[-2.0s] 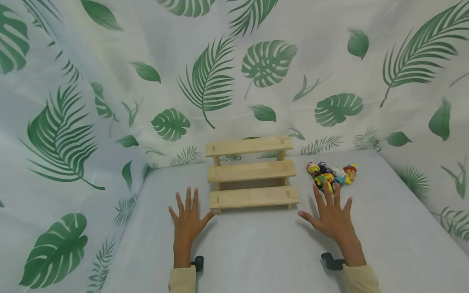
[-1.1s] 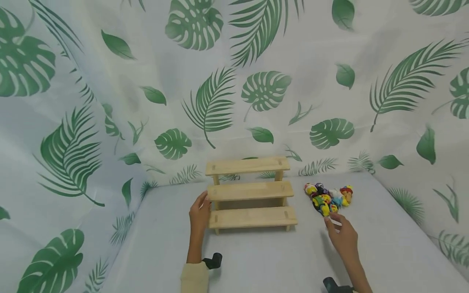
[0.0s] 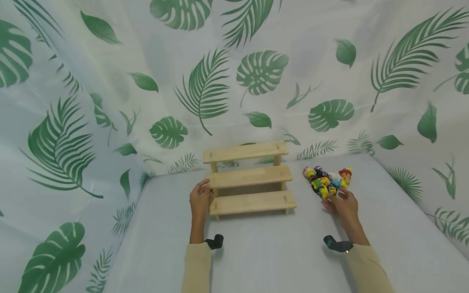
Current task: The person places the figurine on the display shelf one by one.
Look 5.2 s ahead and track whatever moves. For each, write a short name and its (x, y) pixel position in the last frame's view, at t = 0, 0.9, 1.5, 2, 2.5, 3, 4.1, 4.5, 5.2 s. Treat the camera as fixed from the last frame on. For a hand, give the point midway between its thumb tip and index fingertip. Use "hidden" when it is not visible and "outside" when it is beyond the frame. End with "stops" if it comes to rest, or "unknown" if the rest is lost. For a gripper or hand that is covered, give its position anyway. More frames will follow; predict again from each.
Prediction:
yellow figurine with black pointed-ear hat: (329, 192) (327, 191) (328, 193) (328, 194) (331, 193) (321, 189) (270, 151) (251, 149) (240, 147)
right hand: (343, 191) (336, 189) (337, 191) (336, 192) (338, 188) (330, 180) (277, 152) (259, 151) (249, 150)

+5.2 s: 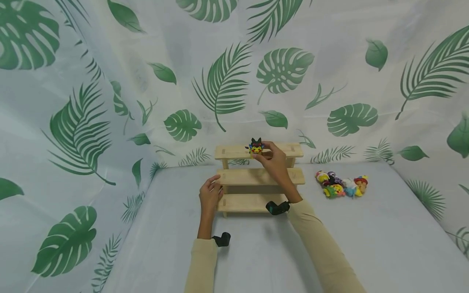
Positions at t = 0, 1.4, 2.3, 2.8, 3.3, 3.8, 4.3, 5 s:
yellow figurine with black pointed-ear hat: (256, 146) (237, 145) stops
right hand: (264, 149) (245, 147) (243, 144) (243, 145) (242, 146) (243, 146) (246, 149) (269, 162)

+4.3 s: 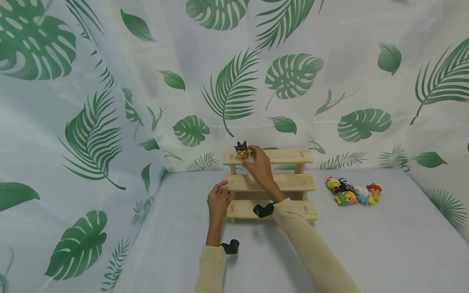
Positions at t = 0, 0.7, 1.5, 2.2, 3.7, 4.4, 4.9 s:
right hand: (254, 154) (278, 167) (346, 199) (363, 204) (355, 193) stops

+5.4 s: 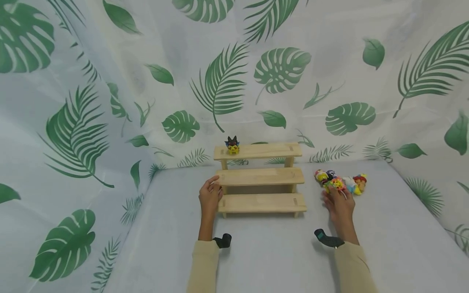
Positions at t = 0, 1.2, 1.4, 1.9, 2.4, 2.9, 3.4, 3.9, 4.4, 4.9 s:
yellow and green figurine with pink hood: (335, 185) (322, 163) (319, 157) (308, 149) (289, 144) (280, 144) (276, 143) stops
right hand: (343, 184) (327, 162) (323, 157) (311, 151) (295, 145) (287, 145) (283, 144) stops

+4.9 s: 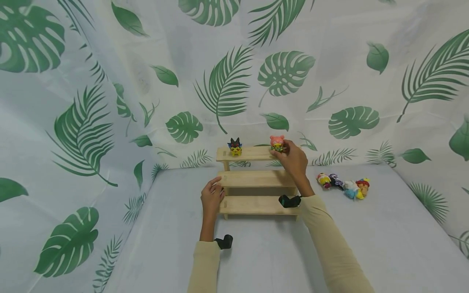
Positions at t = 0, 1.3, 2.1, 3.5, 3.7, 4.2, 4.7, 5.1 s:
right hand: (285, 146) (284, 146) (284, 147) (304, 166) (312, 175) (352, 196) (372, 200) (367, 195)

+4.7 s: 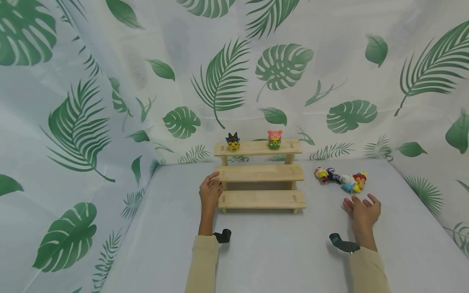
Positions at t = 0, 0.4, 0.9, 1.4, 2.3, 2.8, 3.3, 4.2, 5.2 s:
right hand: (369, 194) (364, 189) (361, 186) stops

